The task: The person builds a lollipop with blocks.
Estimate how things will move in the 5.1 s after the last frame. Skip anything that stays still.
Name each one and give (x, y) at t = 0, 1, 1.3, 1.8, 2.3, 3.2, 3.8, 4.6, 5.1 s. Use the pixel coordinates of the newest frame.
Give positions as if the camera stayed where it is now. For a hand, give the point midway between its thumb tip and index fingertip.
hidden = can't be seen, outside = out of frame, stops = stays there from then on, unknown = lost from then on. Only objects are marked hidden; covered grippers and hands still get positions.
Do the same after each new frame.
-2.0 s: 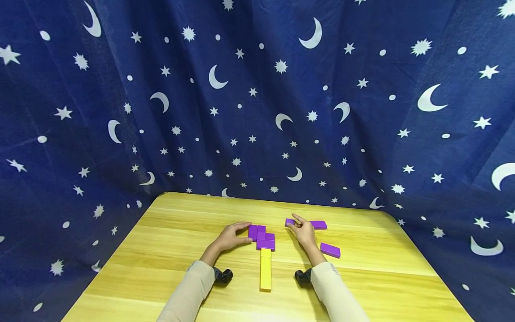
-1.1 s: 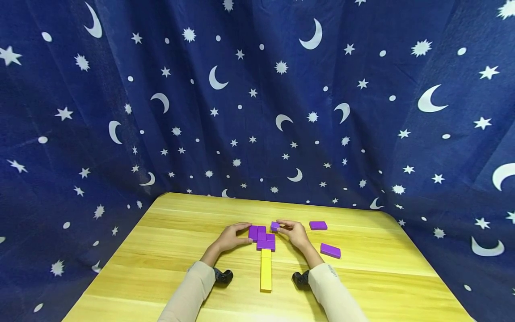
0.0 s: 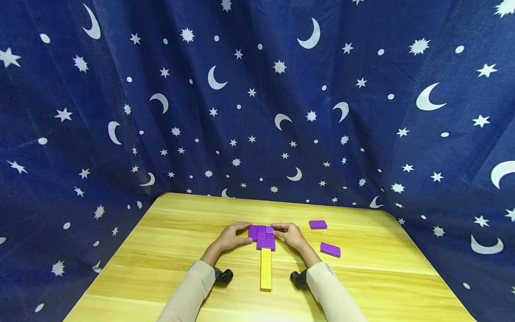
purple rectangular block: (318, 224) (318, 224) (318, 224) (318, 224) (318, 224) (314, 224) (292, 215) (267, 220) (266, 222)
right hand: (277, 231) (309, 223) (325, 215) (329, 219) (329, 224) (324, 226) (301, 217) (276, 222) (276, 224)

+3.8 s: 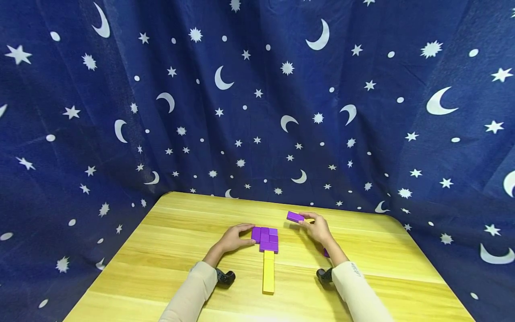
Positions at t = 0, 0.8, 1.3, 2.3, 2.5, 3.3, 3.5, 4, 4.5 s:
purple rectangular block: (296, 217) (271, 222) stops
right hand: (306, 220) (279, 224) (280, 226) (279, 227) (278, 227) (292, 227) (304, 233) (339, 251) (336, 254)

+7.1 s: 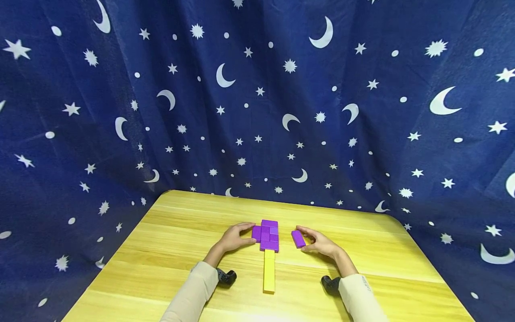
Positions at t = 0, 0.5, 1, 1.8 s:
purple rectangular block: (299, 239) (290, 236) (283, 237) (283, 237)
right hand: (306, 241) (297, 238) (289, 239) (288, 239)

